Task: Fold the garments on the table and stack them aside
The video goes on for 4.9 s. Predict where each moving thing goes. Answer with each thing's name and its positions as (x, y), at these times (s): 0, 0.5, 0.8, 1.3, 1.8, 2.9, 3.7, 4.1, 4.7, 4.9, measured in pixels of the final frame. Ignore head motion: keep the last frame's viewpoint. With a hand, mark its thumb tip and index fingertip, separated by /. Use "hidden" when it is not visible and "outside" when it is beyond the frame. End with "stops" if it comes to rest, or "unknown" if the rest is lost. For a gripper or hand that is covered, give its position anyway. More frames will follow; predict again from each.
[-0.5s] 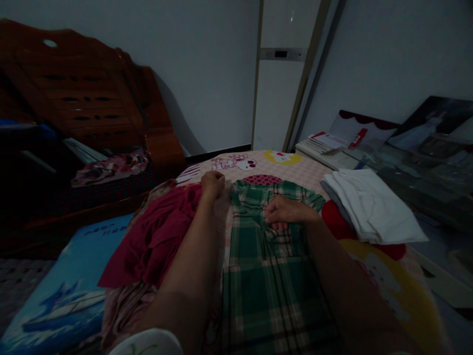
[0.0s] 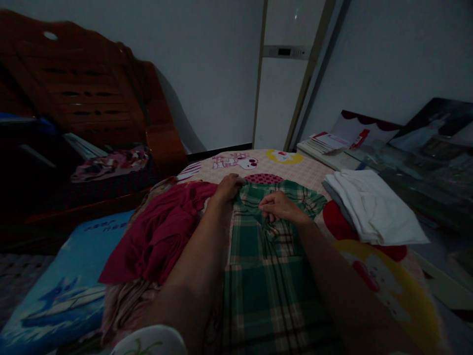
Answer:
left hand: (237, 187)/(244, 185) (230, 182)/(231, 180) (233, 183)/(231, 181) (233, 183)/(231, 182) (232, 183)/(232, 179) (245, 184)/(246, 183) (295, 216)/(296, 215) (290, 200)/(286, 188) (283, 197)/(288, 191) (284, 199)/(287, 193)
right hand: (259, 209)/(261, 213) (274, 195)/(271, 195) (269, 196)/(271, 194) (273, 190)/(275, 189) (270, 193)/(276, 191) (273, 184)/(270, 180) (325, 194)/(323, 195) (309, 182)/(305, 178) (298, 193)/(294, 190) (298, 193)/(294, 190)

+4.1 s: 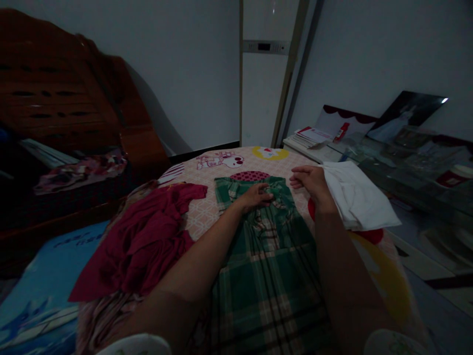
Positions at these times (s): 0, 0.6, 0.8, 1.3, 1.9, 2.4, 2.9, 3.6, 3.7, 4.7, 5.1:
left hand: (275, 196)/(271, 184) (269, 194)/(273, 187) (270, 195)/(273, 189) (257, 193)/(264, 192) (263, 185)/(267, 179) (281, 184)/(281, 177) (274, 180)/(283, 178) (256, 171)/(259, 162) (237, 172)/(236, 164) (276, 215)/(275, 216) (264, 220)/(262, 221)
right hand: (292, 177)/(289, 173) (283, 189)/(279, 186) (284, 188)/(279, 185) (290, 180)/(286, 175) (303, 177)/(299, 172) (306, 170)/(303, 166) (302, 174)/(298, 174) (282, 188)/(276, 185) stops

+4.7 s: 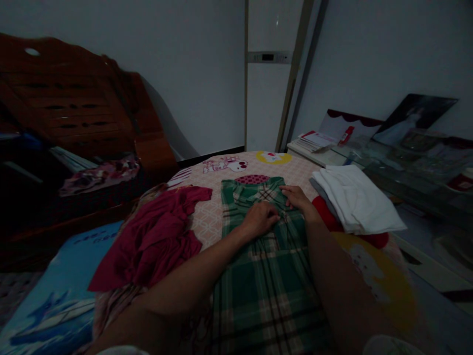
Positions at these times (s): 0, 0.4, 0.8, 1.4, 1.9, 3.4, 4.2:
left hand: (278, 216)/(278, 218) (267, 222)/(264, 223) (276, 230)/(289, 220) (269, 210)/(272, 204) (290, 272)/(304, 256) (244, 268)/(240, 259) (250, 269)/(248, 262)
right hand: (283, 192)/(278, 187) (284, 192)/(279, 188) (284, 192)/(279, 187) (286, 190)/(282, 186) (339, 137)/(326, 135) (299, 251)/(300, 247) (302, 257)/(300, 253)

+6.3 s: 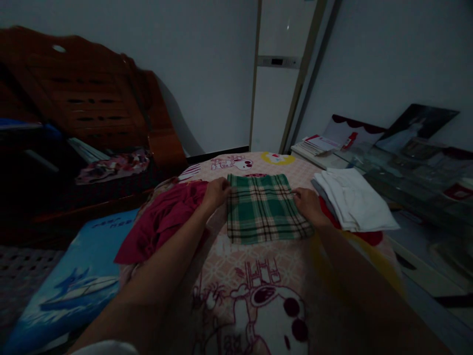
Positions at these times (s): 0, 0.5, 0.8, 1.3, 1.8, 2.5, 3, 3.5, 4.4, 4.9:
left hand: (227, 188)/(229, 186) (241, 223)/(227, 227) (239, 220)/(229, 225) (242, 233)/(233, 222) (240, 233)/(230, 221) (236, 234)/(229, 226) (258, 231)/(258, 211) (255, 228)/(258, 211) (233, 180)/(230, 181) (234, 181)/(231, 181)
right hand: (295, 195)/(291, 193) (300, 218)/(313, 226) (303, 217)/(309, 221) (305, 228)/(305, 220) (306, 229)/(302, 208) (308, 228)/(305, 212) (285, 219)/(283, 214) (292, 216)/(290, 213) (284, 178)/(285, 172) (279, 179)/(281, 175)

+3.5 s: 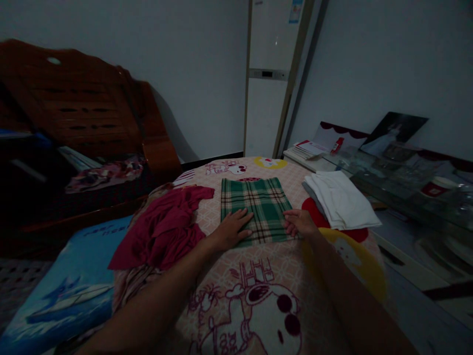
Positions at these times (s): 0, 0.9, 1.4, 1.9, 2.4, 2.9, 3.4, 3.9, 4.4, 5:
green plaid garment: (257, 209) (257, 214) (258, 214) (257, 214) (259, 212) (261, 219) stops
left hand: (250, 230)/(252, 213) (227, 184)/(225, 186) (228, 185)/(226, 186) (230, 186)/(227, 186) (229, 183)/(228, 181) (228, 221)/(236, 215) (231, 227)/(233, 225) (255, 219)/(263, 214) (261, 217)/(267, 213) (262, 220)/(266, 212)
right hand: (284, 217)/(283, 214) (276, 181)/(277, 176) (272, 182)/(273, 179) (272, 185)/(272, 182) (276, 180)/(275, 179) (293, 210)/(289, 208) (298, 222)/(290, 221) (283, 217)/(275, 216) (271, 211)/(267, 214) (269, 205)/(266, 208)

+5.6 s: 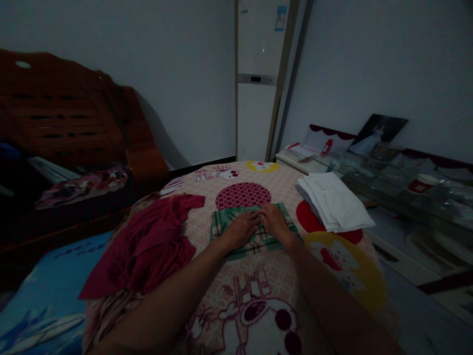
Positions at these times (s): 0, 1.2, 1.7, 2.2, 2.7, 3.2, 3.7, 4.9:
left hand: (258, 228)/(266, 222) (237, 215)/(237, 218) (241, 216)/(243, 217) (254, 229)/(253, 214) (258, 233)/(257, 214) stops

